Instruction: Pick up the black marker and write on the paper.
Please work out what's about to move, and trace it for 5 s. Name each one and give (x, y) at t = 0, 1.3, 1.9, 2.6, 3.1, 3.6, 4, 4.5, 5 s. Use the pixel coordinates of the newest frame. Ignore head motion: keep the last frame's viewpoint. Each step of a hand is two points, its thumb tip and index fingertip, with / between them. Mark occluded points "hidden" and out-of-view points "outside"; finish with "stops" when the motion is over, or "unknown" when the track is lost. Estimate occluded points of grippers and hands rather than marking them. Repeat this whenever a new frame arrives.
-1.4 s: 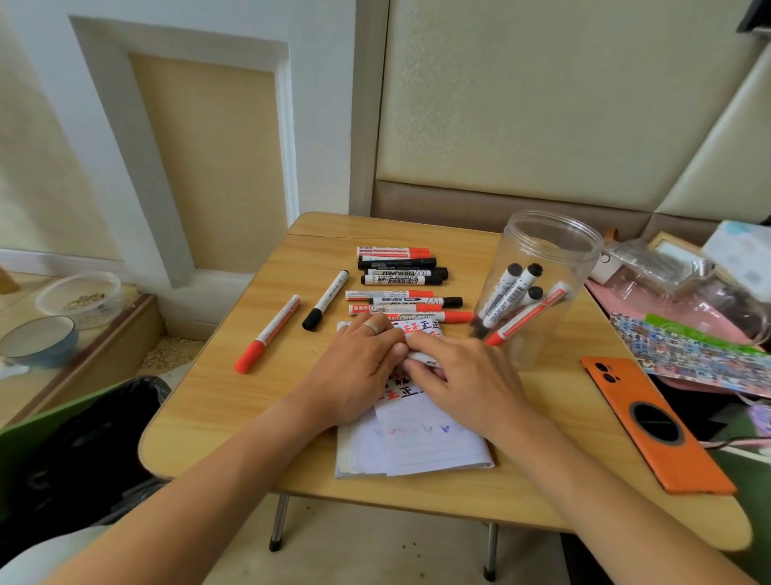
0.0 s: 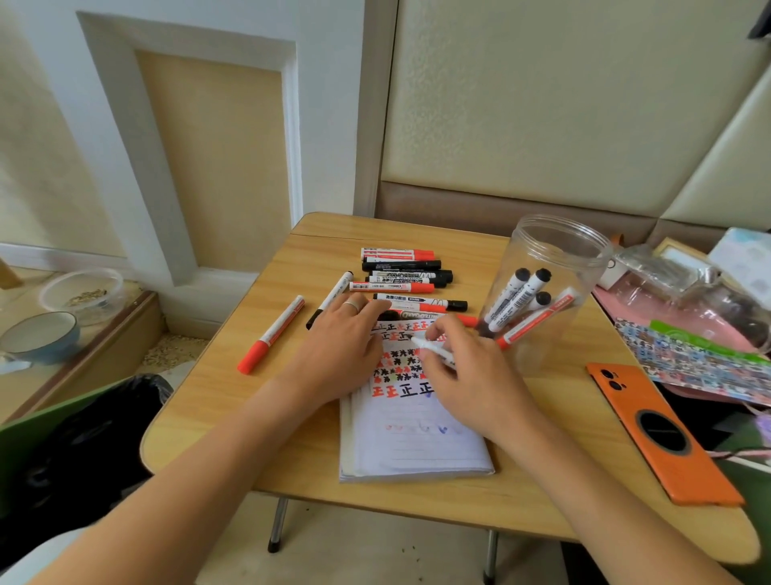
black marker with white barrel: (436, 350) (515, 358) (448, 368) (425, 377) (429, 379) (430, 381) (432, 379) (424, 382) (431, 380)
left hand: (382, 326)/(391, 292) (443, 407)/(442, 347) (374, 385)/(391, 347) stops
right hand: (423, 347)/(426, 341) (481, 347)/(476, 349) (396, 368)/(415, 381) (377, 381)/(396, 390) (381, 381)/(399, 390) (383, 383)/(400, 394) (386, 380)/(403, 390) (377, 386)/(395, 395) (385, 385)/(401, 394)

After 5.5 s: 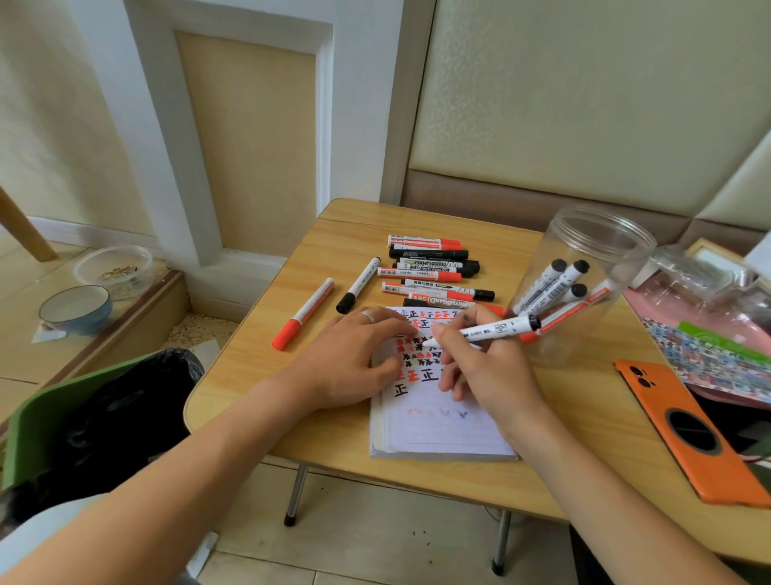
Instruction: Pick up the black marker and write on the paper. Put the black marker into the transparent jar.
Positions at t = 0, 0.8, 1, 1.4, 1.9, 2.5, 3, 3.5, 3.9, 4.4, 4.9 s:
black marker with white barrel: (484, 332) (484, 330) (488, 330) (481, 332) (456, 331) (432, 341) (429, 338) (584, 206) (593, 220) (544, 286) (546, 273)
black marker cap: (414, 303) (415, 299) (401, 307) (392, 326) (400, 336) (388, 340) (388, 340) (519, 241) (547, 262) hidden hidden
left hand: (400, 352)/(417, 326) (416, 297)/(412, 291) (403, 309)/(412, 289) (396, 335)/(406, 320) (413, 344)/(417, 333) (429, 346)/(428, 337) (429, 343)/(422, 343) (409, 337)/(423, 332) (409, 337)/(422, 332) (408, 339)/(419, 333) (409, 337)/(414, 328)
right hand: (436, 328)/(451, 341) (440, 323)/(450, 335) (444, 320)/(453, 334) (439, 320)/(447, 330) (453, 301)/(446, 317) (437, 322)/(438, 335) (443, 326)/(445, 326) (617, 173)/(635, 166) (607, 190)/(627, 181) (553, 227)/(571, 226) (471, 288)/(458, 277)

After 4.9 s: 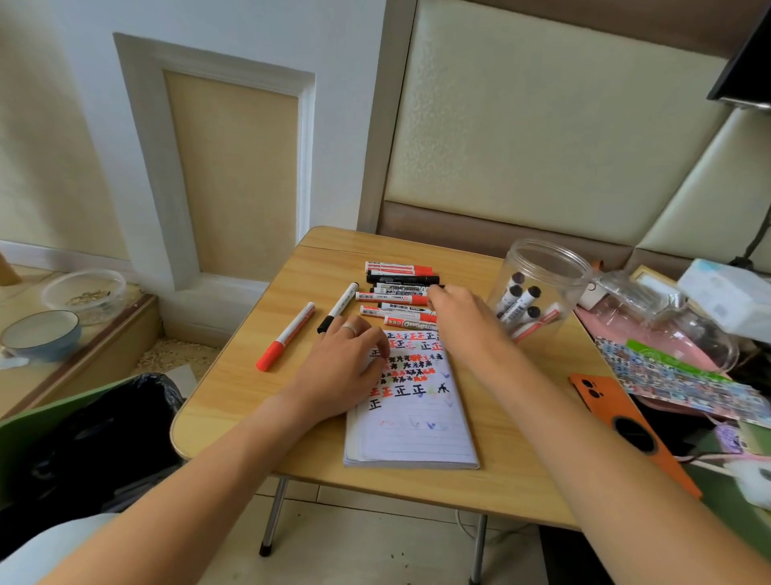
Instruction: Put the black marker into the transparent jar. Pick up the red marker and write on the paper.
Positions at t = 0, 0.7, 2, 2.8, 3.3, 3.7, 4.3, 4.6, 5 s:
red marker with white barrel: (412, 324) (406, 302) (397, 356) (408, 362) (411, 362) (403, 365) (445, 336) (443, 363) (442, 377)
left hand: (385, 357)/(391, 349) (380, 354)/(386, 345) (399, 351)/(392, 368) (367, 316)/(364, 309) (378, 325)/(378, 311) (376, 364)/(380, 339) (385, 366)/(390, 351) (385, 370)/(390, 354) (391, 377)/(388, 354)
right hand: (441, 311)/(429, 301) (432, 320)/(428, 309) (393, 369)/(399, 364) (400, 361)/(404, 353) (398, 363)/(405, 357) (402, 361)/(395, 357) (419, 357)/(411, 337) (407, 370)/(408, 374) (401, 383)/(412, 392)

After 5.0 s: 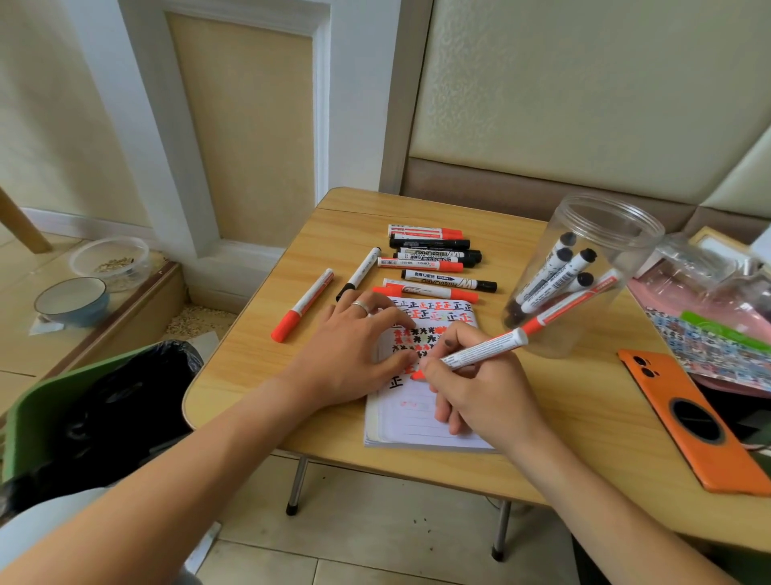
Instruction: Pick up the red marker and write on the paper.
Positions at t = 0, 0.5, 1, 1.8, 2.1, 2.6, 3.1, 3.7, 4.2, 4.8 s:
red marker with white barrel: (475, 353) (473, 354) (473, 355) (479, 354) (473, 357) (470, 356) (481, 333) (475, 319) (486, 316) (479, 313)
red marker cap: (387, 291) (387, 291) (387, 291) (387, 291) (387, 291) (387, 291) (387, 291) (394, 286) (411, 301) (407, 315)
left hand: (416, 351)/(413, 326) (416, 352)/(414, 323) (414, 352)/(413, 323) (414, 352)/(413, 322) (414, 352)/(412, 323) (415, 353)/(414, 322) (414, 339)/(409, 318) (399, 286)/(392, 275) (404, 296)/(417, 291) (402, 317)/(421, 302)
right hand: (427, 358)/(439, 369) (425, 359)/(437, 369) (425, 361)/(439, 372) (428, 359)/(440, 372) (422, 363)/(437, 376) (423, 365)/(437, 376) (437, 331)/(445, 344) (441, 311)/(440, 314) (450, 308)/(445, 309) (438, 313)/(440, 312)

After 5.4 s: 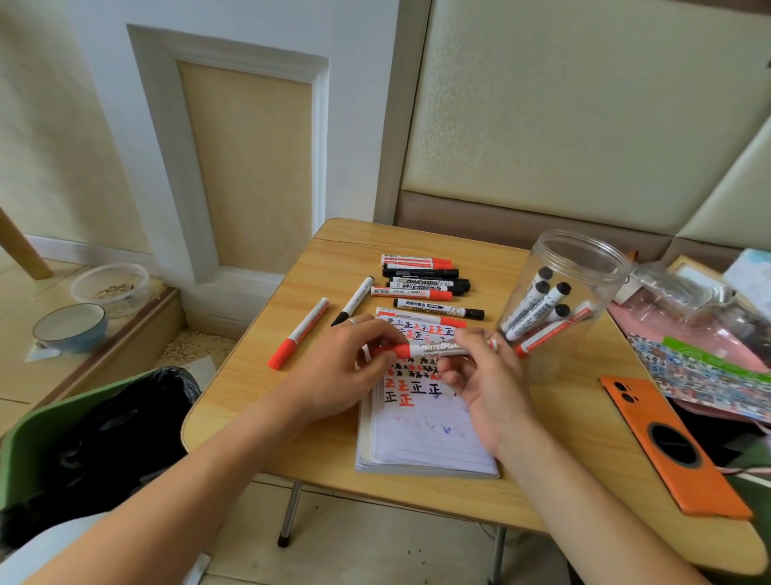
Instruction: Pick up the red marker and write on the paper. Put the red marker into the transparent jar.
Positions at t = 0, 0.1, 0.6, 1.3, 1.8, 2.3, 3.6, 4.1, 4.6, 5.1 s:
red marker with white barrel: (438, 350) (436, 345) (420, 357) (446, 328) (644, 197) (534, 311) (518, 299) stops
red marker cap: (395, 351) (392, 341) (378, 359) (401, 342) (575, 222) hidden hidden hidden hidden hidden
red marker with white barrel: (420, 317) (420, 317) (420, 317) (420, 317) (420, 317) (420, 317) (404, 294) (441, 336) (439, 365) (422, 368)
red marker cap: (453, 322) (453, 322) (453, 322) (453, 322) (453, 322) (453, 322) hidden (406, 356) (407, 363) (404, 365)
left hand: (397, 350)/(407, 341) (397, 338)/(405, 333) (411, 363)/(408, 357) (416, 375)/(406, 339) (398, 361)/(410, 347) (392, 363)/(409, 349) (402, 362)/(401, 345) (407, 365)/(399, 355) (404, 357)/(398, 365) (401, 357)/(398, 369)
right hand: (453, 332)/(454, 335) (446, 337)/(452, 337) (424, 342)/(433, 351) (444, 315)/(461, 308) (669, 181)/(689, 149) (529, 245)/(543, 279) (430, 305)/(421, 288) (417, 343)/(416, 338) (432, 370)/(437, 369) (408, 373)/(411, 371)

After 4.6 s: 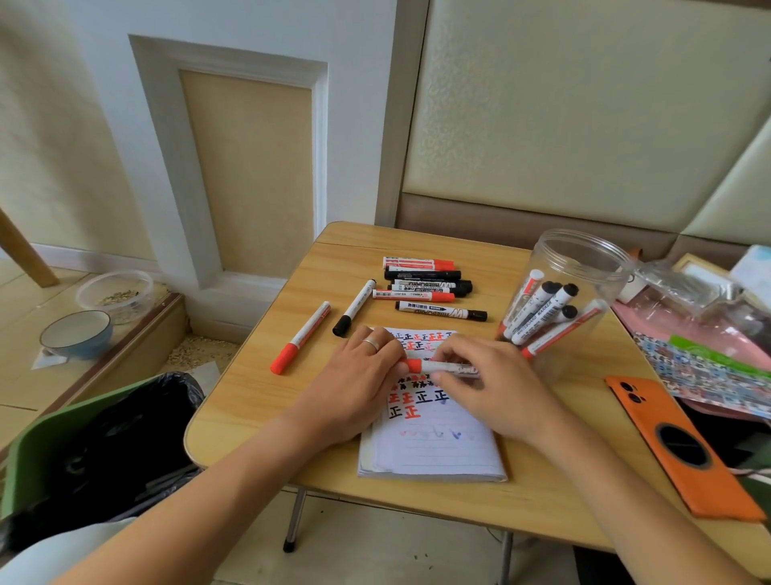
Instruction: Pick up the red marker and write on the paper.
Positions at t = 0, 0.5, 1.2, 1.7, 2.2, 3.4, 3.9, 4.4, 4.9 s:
red marker with white barrel: (441, 368) (424, 371) (421, 373) (444, 353) (458, 373) (485, 374) (479, 380) stops
left hand: (406, 360)/(400, 369) (403, 360)/(400, 372) (395, 360)/(395, 374) (405, 358)/(404, 350) (407, 363)/(405, 347) (409, 388)/(418, 338) (407, 383)/(415, 335) stops
right hand: (435, 373)/(439, 371) (410, 376)/(414, 374) (399, 374)/(409, 365) (450, 346)/(444, 351) (453, 352)/(436, 342) (436, 379)/(447, 385) (435, 387)/(449, 394) stops

